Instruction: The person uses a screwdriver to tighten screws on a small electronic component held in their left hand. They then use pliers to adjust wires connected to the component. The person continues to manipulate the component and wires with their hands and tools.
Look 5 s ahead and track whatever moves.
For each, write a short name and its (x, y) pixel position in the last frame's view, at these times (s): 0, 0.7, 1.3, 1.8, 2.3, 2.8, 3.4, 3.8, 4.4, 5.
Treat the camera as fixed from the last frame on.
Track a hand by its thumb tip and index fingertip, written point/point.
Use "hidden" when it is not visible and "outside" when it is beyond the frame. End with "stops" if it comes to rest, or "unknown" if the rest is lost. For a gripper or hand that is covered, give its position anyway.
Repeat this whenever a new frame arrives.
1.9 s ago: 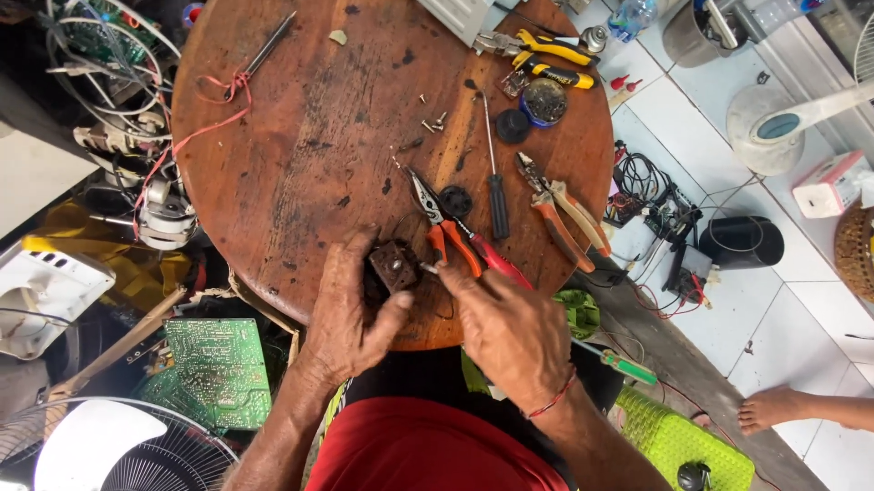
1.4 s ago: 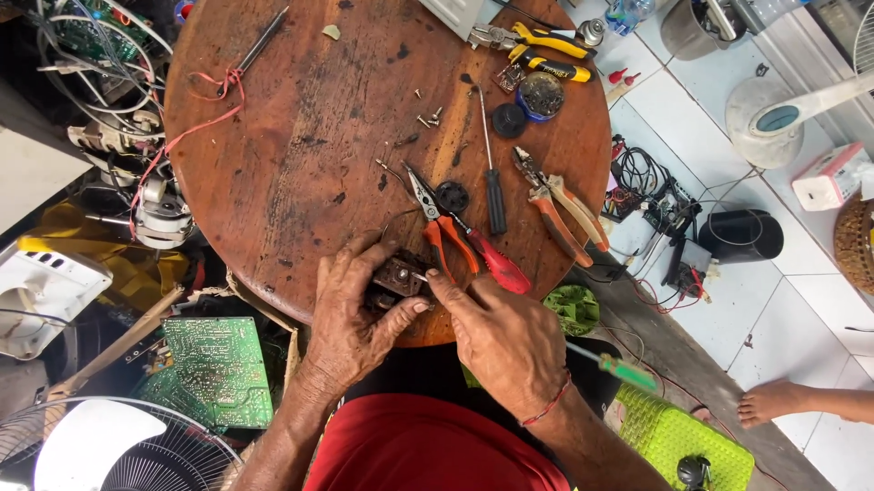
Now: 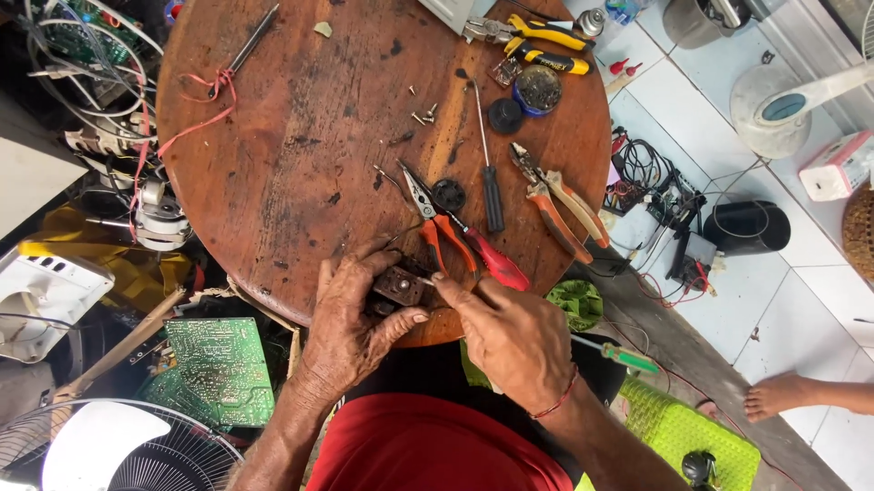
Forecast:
green-handled screwdriver: (574, 338) (564, 343) (575, 342) (564, 320) (569, 314) (562, 298) (564, 319) (563, 337) (561, 325) (567, 337)
left hand: (424, 318)/(399, 254) (401, 319)/(373, 253) (396, 313)/(386, 253) (410, 303)/(407, 266) (417, 301)/(410, 262) (414, 300)/(410, 260) (408, 307)/(405, 263) (408, 312)/(404, 265) (417, 317)/(408, 263) (417, 301)/(357, 257)
right hand: (474, 306)/(441, 277) (456, 306)/(440, 276) (469, 308)/(451, 283) (450, 299)/(429, 283) (459, 292)/(435, 284) (446, 283)/(426, 278) (444, 290)/(432, 275) (431, 300)/(431, 281) (450, 307)/(423, 301) (455, 300)/(443, 279)

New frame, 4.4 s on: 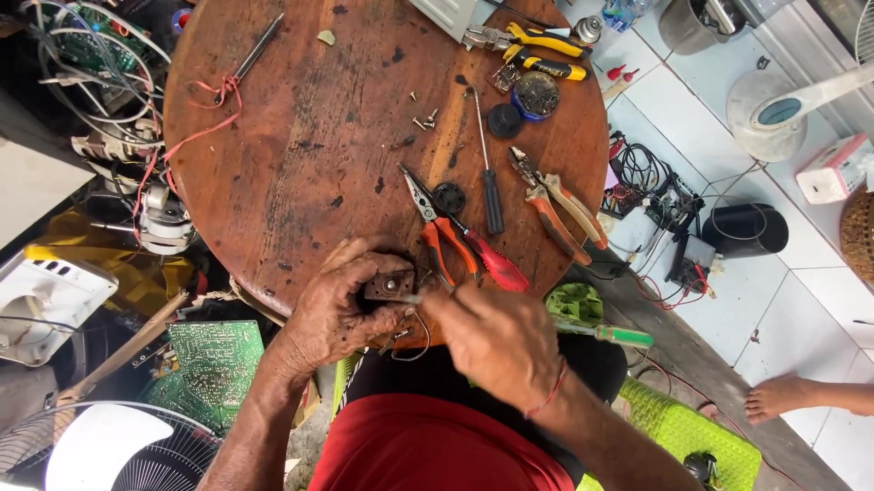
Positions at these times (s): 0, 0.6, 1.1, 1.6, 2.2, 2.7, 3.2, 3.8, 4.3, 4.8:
green-handled screwdriver: (560, 325) (566, 336) (560, 324) (565, 331) (572, 307) (569, 341) (567, 334) (563, 353) (573, 337) (574, 339)
left hand: (419, 318)/(410, 265) (419, 302)/(360, 259) (404, 317)/(407, 255) (401, 316)/(404, 254) (404, 314)/(398, 243) (415, 317)/(398, 247) (416, 323)/(394, 250) (420, 322)/(405, 260) (429, 330)/(403, 255) (416, 318)/(391, 254)
right hand: (451, 308)/(424, 301) (456, 300)/(445, 280) (452, 291)/(435, 269) (445, 304)/(431, 288) (453, 278)/(439, 260) (457, 300)/(432, 281) (450, 304)/(430, 283) (440, 311)/(423, 297) (455, 298)/(440, 279) (454, 301)/(442, 277)

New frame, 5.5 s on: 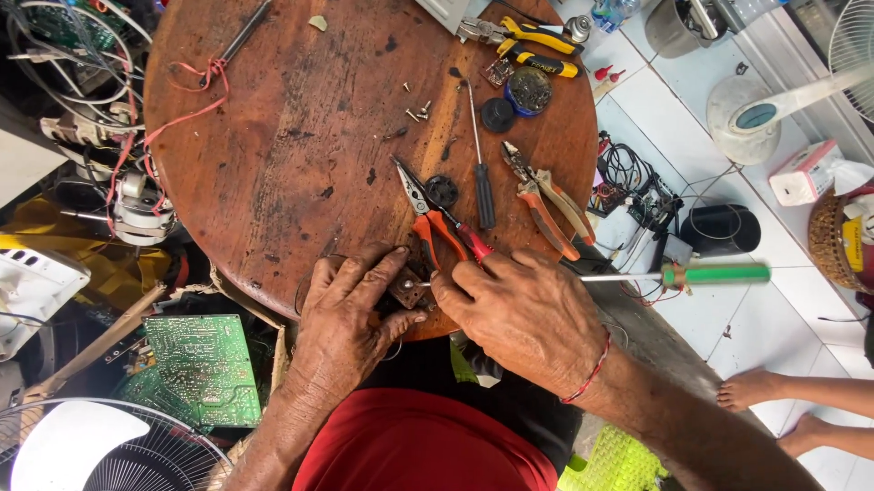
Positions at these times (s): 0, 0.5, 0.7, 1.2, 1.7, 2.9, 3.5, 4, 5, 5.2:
small electric motor with wires: (406, 288) (422, 283) (421, 283) (413, 278) (416, 280) (342, 251) (337, 245) (339, 265) (344, 308) (345, 312)
green-handled screwdriver: (608, 278) (619, 297) (617, 282) (612, 272) (619, 314) (447, 329) (457, 275) (451, 191) stops
left hand: (421, 313)/(401, 251) (433, 314)/(414, 247) (432, 317)/(409, 250) (433, 314)/(403, 241) (425, 309)/(399, 233) (317, 225)/(317, 220) (289, 212)/(306, 228) (297, 193)/(316, 200) (261, 258)/(312, 273) (263, 262)/(315, 255)
right hand: (472, 297)/(445, 279) (480, 294)/(472, 303) (487, 291)/(466, 291) (458, 298)/(444, 291) (462, 299)/(459, 315) (473, 378)/(464, 342) (469, 323)/(458, 289) (412, 287)/(407, 241) (397, 347)/(430, 297) (457, 302)/(393, 343)

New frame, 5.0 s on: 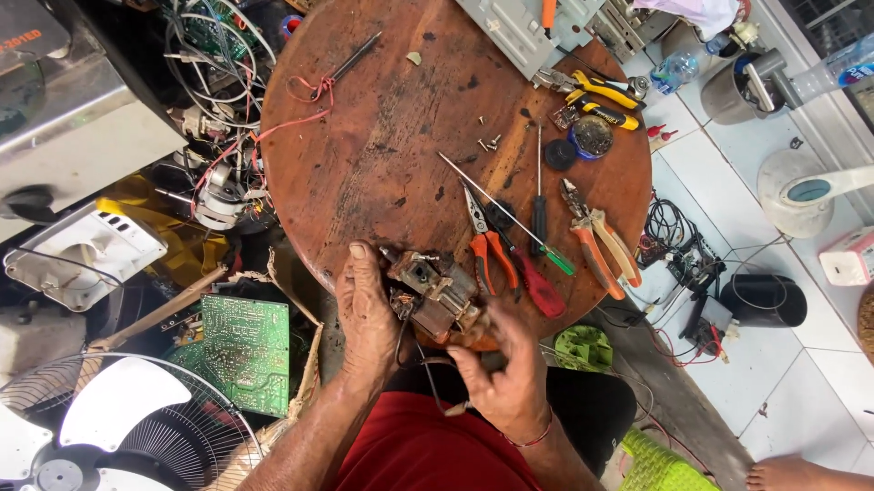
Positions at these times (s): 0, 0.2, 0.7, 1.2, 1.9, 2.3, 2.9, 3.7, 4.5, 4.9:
small electric motor with wires: (433, 293) (436, 295) (433, 294) (431, 295) (418, 276) (438, 276) (436, 246) (484, 253) (449, 247) (432, 250)
red-handled screwdriver: (519, 259) (519, 259) (519, 259) (519, 259) (519, 259) (519, 259) (519, 259) (536, 262) (496, 352) (493, 350)
left hand: (357, 245)/(392, 266) (360, 248)/(398, 250) (360, 247)/(400, 257) (356, 249)/(394, 259) (355, 239)/(383, 239) (366, 236)/(412, 246) (422, 225)/(397, 216) (477, 281)/(431, 170) (486, 213)/(447, 156) (456, 223)/(456, 217)
right hand: (455, 345)/(494, 302) (514, 313)/(445, 344) (517, 374)/(511, 298) (472, 358)/(498, 287) (494, 367)/(458, 325) (441, 329)/(463, 266) (425, 286)/(448, 258) (551, 298)/(557, 263) (514, 392)/(509, 358) (512, 385)/(505, 353)

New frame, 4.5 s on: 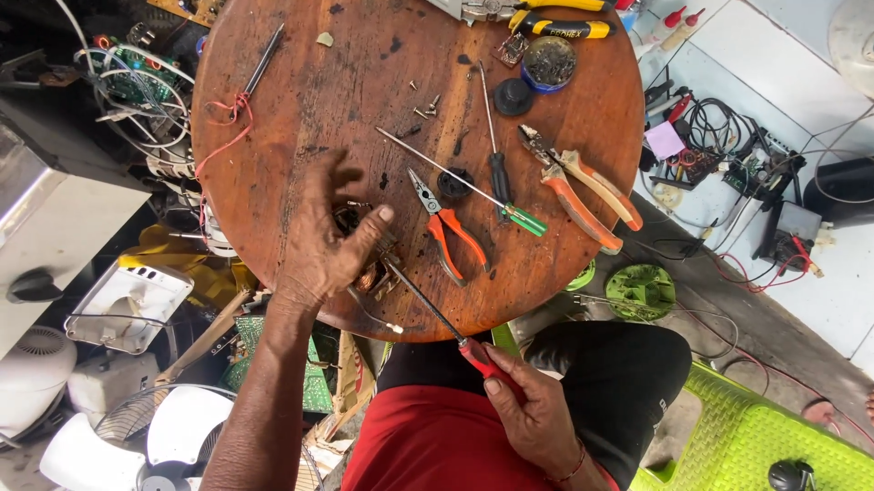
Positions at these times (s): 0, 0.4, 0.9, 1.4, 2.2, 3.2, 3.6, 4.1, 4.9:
red-handled screwdriver: (464, 342) (465, 339) (465, 339) (466, 341) (474, 327) (485, 318) stops
left hand: (388, 207)/(347, 150) (384, 218)/(390, 209) (381, 221)/(377, 225) (369, 229)/(377, 232) (371, 230)/(380, 225) (345, 206)/(355, 202) (326, 217)/(358, 226) (338, 209)/(362, 215) (338, 205)/(363, 204)
right hand: (488, 382)/(485, 344) (489, 373)/(485, 338) (504, 362)/(465, 352) (490, 364)/(467, 346) (489, 356)/(490, 318) (526, 367)/(538, 341) (539, 363)/(552, 334) (579, 354)/(528, 351) (544, 365)/(530, 338)

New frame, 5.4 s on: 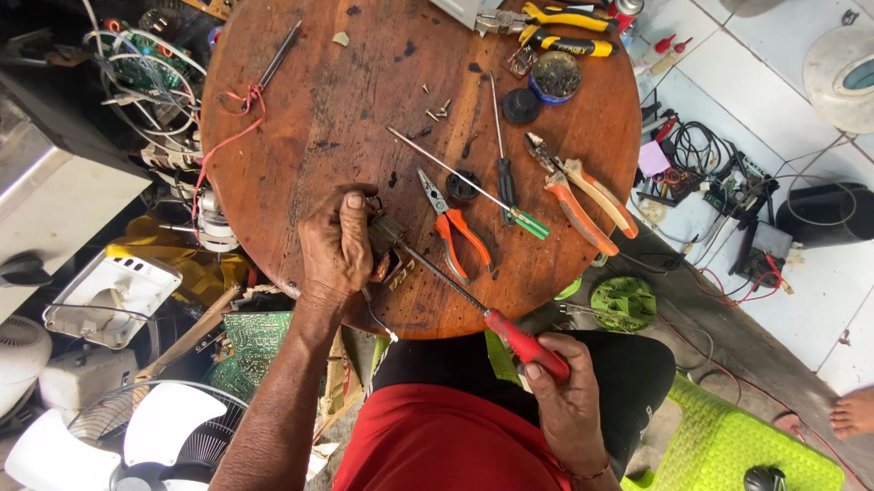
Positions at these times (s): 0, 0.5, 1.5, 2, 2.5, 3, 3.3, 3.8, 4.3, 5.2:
red-handled screwdriver: (488, 314) (484, 319) (491, 314) (492, 311) (489, 313) (482, 322) (462, 285) (460, 276) (458, 273) (451, 265)
left hand: (355, 194)/(375, 191) (355, 197)/(374, 195) (356, 196)/(373, 203) (354, 195)/(370, 202) stops
right hand: (533, 367)/(541, 343) (550, 354)/(523, 348) (537, 372)/(552, 338) (576, 345)/(534, 331) (546, 370)/(547, 328) (494, 345)/(486, 322) (455, 293)/(453, 296) (454, 277)/(449, 265) (446, 270)/(440, 256) (405, 241)/(409, 245)

